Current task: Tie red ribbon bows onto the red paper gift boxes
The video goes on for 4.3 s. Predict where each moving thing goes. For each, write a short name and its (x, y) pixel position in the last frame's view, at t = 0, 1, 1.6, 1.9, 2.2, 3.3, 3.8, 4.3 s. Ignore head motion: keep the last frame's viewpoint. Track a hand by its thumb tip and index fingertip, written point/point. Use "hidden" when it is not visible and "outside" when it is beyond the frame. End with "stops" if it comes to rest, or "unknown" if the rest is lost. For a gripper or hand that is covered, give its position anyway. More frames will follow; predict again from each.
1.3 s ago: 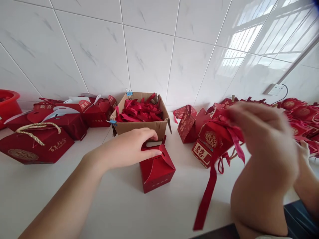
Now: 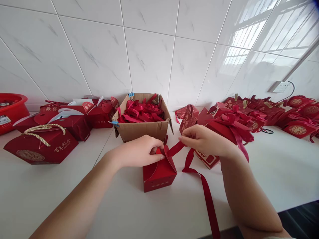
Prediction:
red satin ribbon: (190, 163) (184, 174) (174, 164) (157, 151) (170, 146) (168, 166) (170, 166) (171, 164)
left hand: (165, 156)/(160, 160) (165, 146)/(161, 152) (144, 124)/(150, 131) (122, 119)/(124, 127) (156, 132)/(154, 139) (144, 155)/(135, 163) (143, 154)/(135, 165) (146, 158)/(131, 167)
right hand: (180, 141)/(195, 142) (173, 144)/(173, 141) (172, 168)/(157, 145) (169, 163)/(155, 137) (168, 149)/(160, 152) (158, 144)/(163, 158) (157, 154)/(165, 163) (155, 148)/(152, 151)

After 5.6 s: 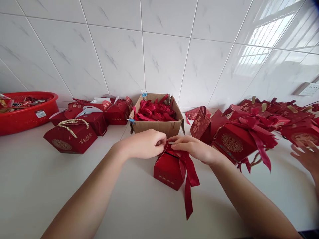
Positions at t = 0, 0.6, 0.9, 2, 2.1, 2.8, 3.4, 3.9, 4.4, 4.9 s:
small square red paper gift box: (169, 167) (170, 168) (170, 168) (170, 168) (170, 169) (171, 168) (176, 168) (173, 169) stops
red satin ribbon: (185, 161) (169, 150) (168, 149) (174, 151) (174, 152) (175, 152) (177, 151) (175, 152) stops
left hand: (163, 148)/(158, 152) (117, 98)/(120, 100) (102, 90)/(103, 90) (161, 151)/(157, 153) (162, 150)/(157, 152) (164, 152)/(165, 147) (165, 148)/(165, 152) (158, 134)/(160, 131) (142, 111)/(157, 116) (131, 102)/(150, 114)
right hand: (170, 145)/(169, 154) (187, 154)/(195, 158) (187, 171)/(196, 170) (195, 161)/(197, 162) (195, 162)/(199, 161) (203, 162)/(198, 158) (197, 153)/(196, 158) (202, 146)/(192, 141) (209, 140)/(200, 137) (211, 141)/(206, 141)

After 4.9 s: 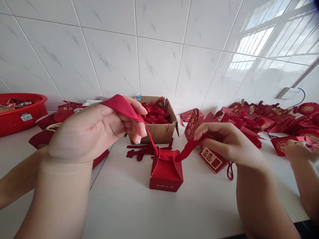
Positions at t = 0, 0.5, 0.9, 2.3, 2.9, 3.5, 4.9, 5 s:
small square red paper gift box: (166, 171) (167, 172) (167, 171) (169, 184) (164, 180) (165, 177) stops
red satin ribbon: (166, 155) (167, 155) (168, 154) (174, 162) (172, 159) (169, 157) (172, 154) (171, 154)
left hand: (123, 106)/(141, 117) (130, 121)/(140, 116) (141, 115)/(150, 112) unknown
right hand: (202, 142)/(197, 142) (206, 131)/(201, 126) (211, 116)/(210, 121) (226, 97)/(221, 106) (218, 102)/(217, 112) (205, 107)/(200, 107) (187, 117)/(181, 126) (188, 117)/(180, 121)

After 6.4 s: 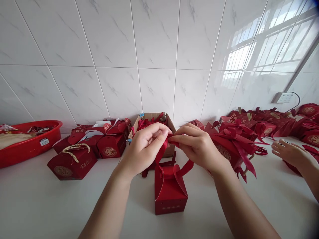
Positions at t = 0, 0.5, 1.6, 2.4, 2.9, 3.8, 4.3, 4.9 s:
small square red paper gift box: (170, 191) (170, 191) (170, 191) (171, 193) (171, 190) (172, 190) (172, 189) (177, 189)
red satin ribbon: (165, 147) (172, 146) (170, 179) (168, 179) (169, 178) (172, 183) (172, 184) (177, 182)
left hand: (168, 132)/(172, 136) (153, 137)/(155, 136) (135, 177)/(128, 183) (167, 183)/(164, 171) (150, 164)/(152, 180) (159, 175)/(156, 187) (160, 179)/(159, 187) (160, 181)/(155, 185)
right hand: (180, 140)/(166, 143) (201, 145)/(196, 142) (227, 185)/(223, 177) (173, 196)/(165, 172) (183, 179)/(192, 186) (183, 181)/(194, 195) (184, 181)/(194, 196) (196, 178)/(203, 193)

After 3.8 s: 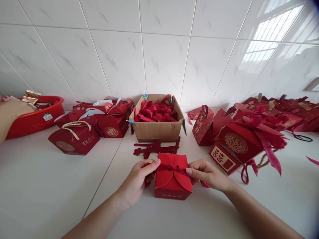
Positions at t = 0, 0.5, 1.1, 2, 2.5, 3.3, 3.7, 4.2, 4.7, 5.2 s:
small square red paper gift box: (173, 177) (173, 177) (179, 177) (177, 182) stops
red satin ribbon: (173, 169) (173, 170) (179, 169) (189, 166) (188, 168) (180, 164) (175, 163) (175, 160) (178, 160) (172, 161)
left hand: (160, 160)/(156, 172) (160, 164)/(159, 172) (160, 166)/(155, 169) (195, 152)/(190, 159) (190, 155)/(185, 160) (167, 165)/(152, 171) (169, 165)/(155, 174) (188, 149)/(188, 151) (176, 157)/(173, 156) (175, 167)/(173, 159)
right hand: (186, 170)/(196, 183) (187, 170)/(196, 184) (202, 168)/(207, 183) (192, 165)/(187, 161) (190, 166)/(188, 170) (186, 162)/(186, 169) (180, 160)/(179, 166) (175, 175)/(177, 180) (176, 165)/(178, 175) (175, 166)/(174, 172)

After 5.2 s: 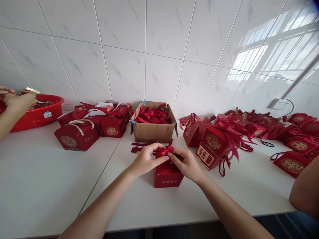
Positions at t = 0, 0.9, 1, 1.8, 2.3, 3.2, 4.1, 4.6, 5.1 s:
small square red paper gift box: (168, 172) (168, 172) (168, 172) (168, 172) (168, 172) (165, 178) (165, 179) stops
red satin ribbon: (166, 153) (166, 155) (166, 155) (169, 155) (169, 155) (167, 167) (166, 169) (165, 169) (169, 170)
left hand: (168, 155)/(167, 151) (169, 159)/(165, 161) (168, 159)/(164, 161) (163, 153)/(166, 159) (171, 156)/(168, 157) (166, 159)/(164, 162) (161, 162)/(167, 164) (162, 157)/(164, 160) (164, 164)/(164, 165)
right hand: (168, 155)/(167, 160) (172, 154)/(174, 154) (171, 155)/(170, 156) (173, 156)/(172, 163) (173, 152)/(169, 161) (179, 167)/(174, 157) (180, 167)/(162, 170) (178, 168)/(162, 175) unknown

